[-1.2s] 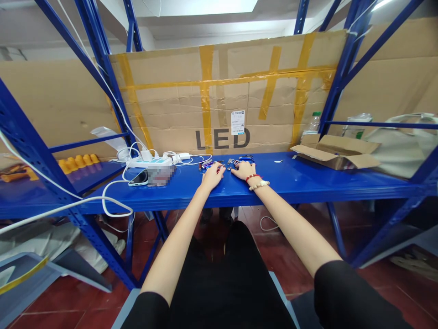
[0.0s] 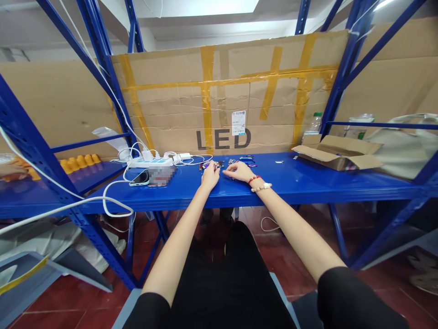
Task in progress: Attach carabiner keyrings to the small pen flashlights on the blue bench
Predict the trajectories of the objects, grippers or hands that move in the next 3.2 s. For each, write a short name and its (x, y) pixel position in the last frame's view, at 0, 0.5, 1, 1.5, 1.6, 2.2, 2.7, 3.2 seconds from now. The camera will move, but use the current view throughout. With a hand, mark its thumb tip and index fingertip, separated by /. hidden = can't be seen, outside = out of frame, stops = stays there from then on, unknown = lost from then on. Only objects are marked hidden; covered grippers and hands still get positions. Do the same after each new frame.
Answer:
left hand: (218, 169)/(219, 169) (221, 170)/(229, 174) (223, 167)/(222, 164) (223, 168)/(224, 168) (223, 169)/(225, 169) stops
right hand: (224, 171)/(227, 173) (222, 177)/(223, 176) (222, 177)/(222, 176) (224, 166)/(223, 167) (224, 164)/(223, 165) (223, 165)/(223, 166) (221, 169)/(222, 168) (220, 171)/(222, 170)

